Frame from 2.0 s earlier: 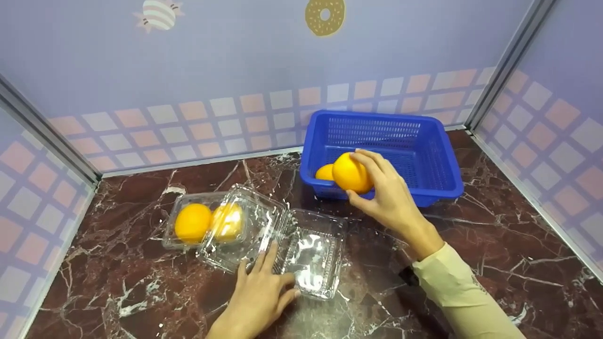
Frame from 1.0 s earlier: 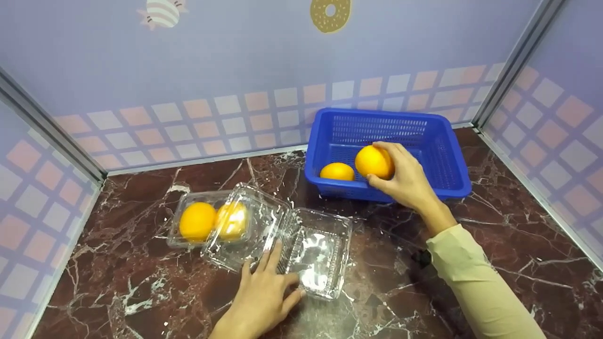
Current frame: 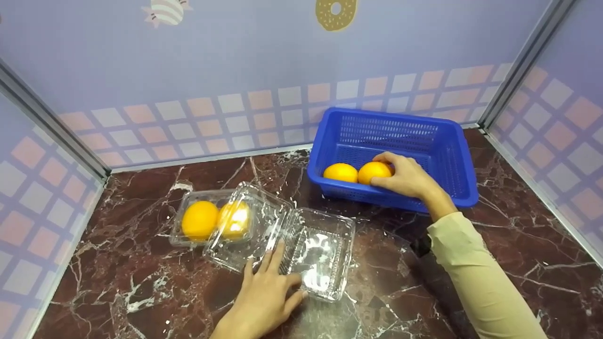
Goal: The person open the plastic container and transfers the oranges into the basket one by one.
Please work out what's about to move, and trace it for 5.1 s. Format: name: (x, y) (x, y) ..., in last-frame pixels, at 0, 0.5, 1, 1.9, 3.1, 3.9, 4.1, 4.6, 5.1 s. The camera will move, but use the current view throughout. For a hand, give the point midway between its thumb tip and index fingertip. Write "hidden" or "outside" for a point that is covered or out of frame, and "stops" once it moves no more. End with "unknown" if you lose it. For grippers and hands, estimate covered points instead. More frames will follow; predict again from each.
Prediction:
left hand: (302, 283) (302, 284) (302, 284) (302, 284) (301, 286) (299, 283) (300, 281) (302, 274) (294, 268)
right hand: (369, 168) (369, 173) (367, 173) (366, 172) (369, 172) (369, 168) (369, 167) (374, 156) (378, 157)

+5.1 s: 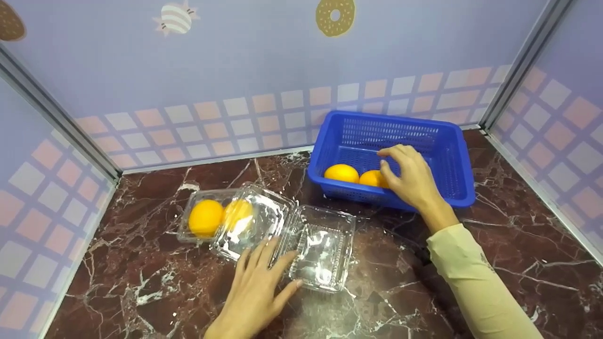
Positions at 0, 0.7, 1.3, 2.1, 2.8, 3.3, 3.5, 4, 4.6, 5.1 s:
empty clear plastic clamshell container: (286, 237) (288, 238) (287, 238) (311, 245) (340, 253) (360, 252) (368, 252) (381, 248) (381, 245) (372, 240)
left hand: (295, 262) (279, 267) (294, 283) (316, 290) (342, 293) (361, 295) (369, 294) (384, 293) (379, 283) (325, 267)
right hand: (377, 156) (364, 195) (338, 217) (363, 231) (389, 235) (407, 234) (413, 232) (431, 224) (440, 217) (430, 209)

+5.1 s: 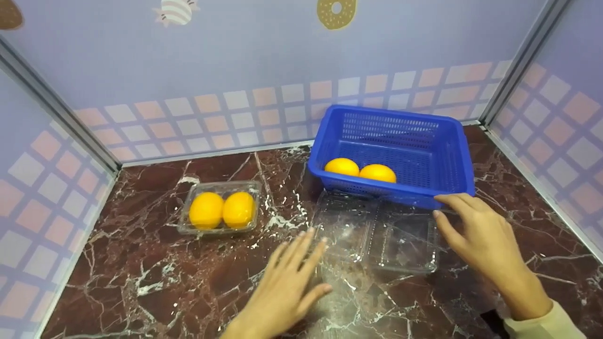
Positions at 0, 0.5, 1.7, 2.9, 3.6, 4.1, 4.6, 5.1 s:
clear plastic clamshell container with two oranges: (221, 208) (221, 208) (221, 208) (221, 207) (223, 208) (223, 208) (226, 211) (235, 218)
left hand: (326, 259) (286, 254) (211, 233) (202, 224) (203, 224) (203, 225) (207, 229) (216, 238)
right hand: (430, 202) (364, 220) (284, 228) (243, 239) (240, 240) (242, 240) (248, 243) (261, 246)

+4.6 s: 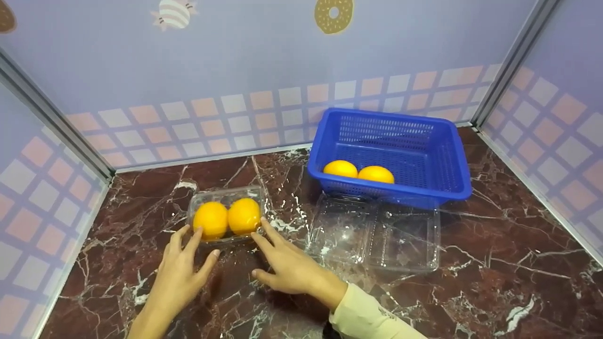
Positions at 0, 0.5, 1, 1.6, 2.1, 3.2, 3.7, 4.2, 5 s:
clear plastic clamshell container with two oranges: (226, 216) (236, 222) (251, 229) (268, 239) (283, 249) (290, 250) stops
left hand: (207, 235) (217, 243) (231, 253) (252, 266) (271, 280) (282, 279) (306, 266) (325, 258) (320, 258)
right hand: (250, 247) (262, 250) (282, 254) (305, 262) (325, 263) (332, 246) (341, 232) (339, 239) (331, 248)

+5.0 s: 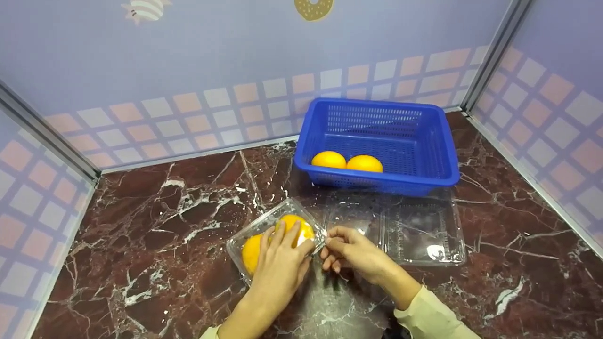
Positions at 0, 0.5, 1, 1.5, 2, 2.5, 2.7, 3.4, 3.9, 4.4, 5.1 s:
left hand: (308, 250) (308, 247) (308, 247) (302, 244) (277, 255) (260, 267) (258, 270) (260, 277) (262, 282) stops
right hand: (320, 240) (319, 240) (319, 237) (318, 236) (317, 240) (314, 248) (305, 258) (274, 291) (269, 294) (272, 290) (271, 289)

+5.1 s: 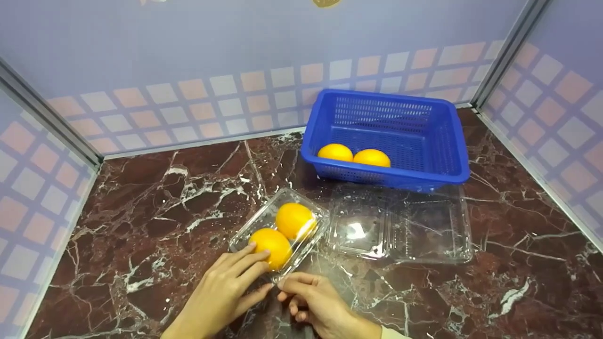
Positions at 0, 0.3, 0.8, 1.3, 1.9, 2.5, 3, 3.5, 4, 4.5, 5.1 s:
left hand: (269, 274) (269, 275) (271, 275) (271, 272) (240, 238) (198, 205) (202, 214) (211, 228) (218, 234) (226, 244) (246, 243)
right hand: (274, 281) (276, 282) (280, 284) (279, 285) (280, 284) (278, 281) (278, 281) (278, 281) (278, 279) (273, 297) (271, 253)

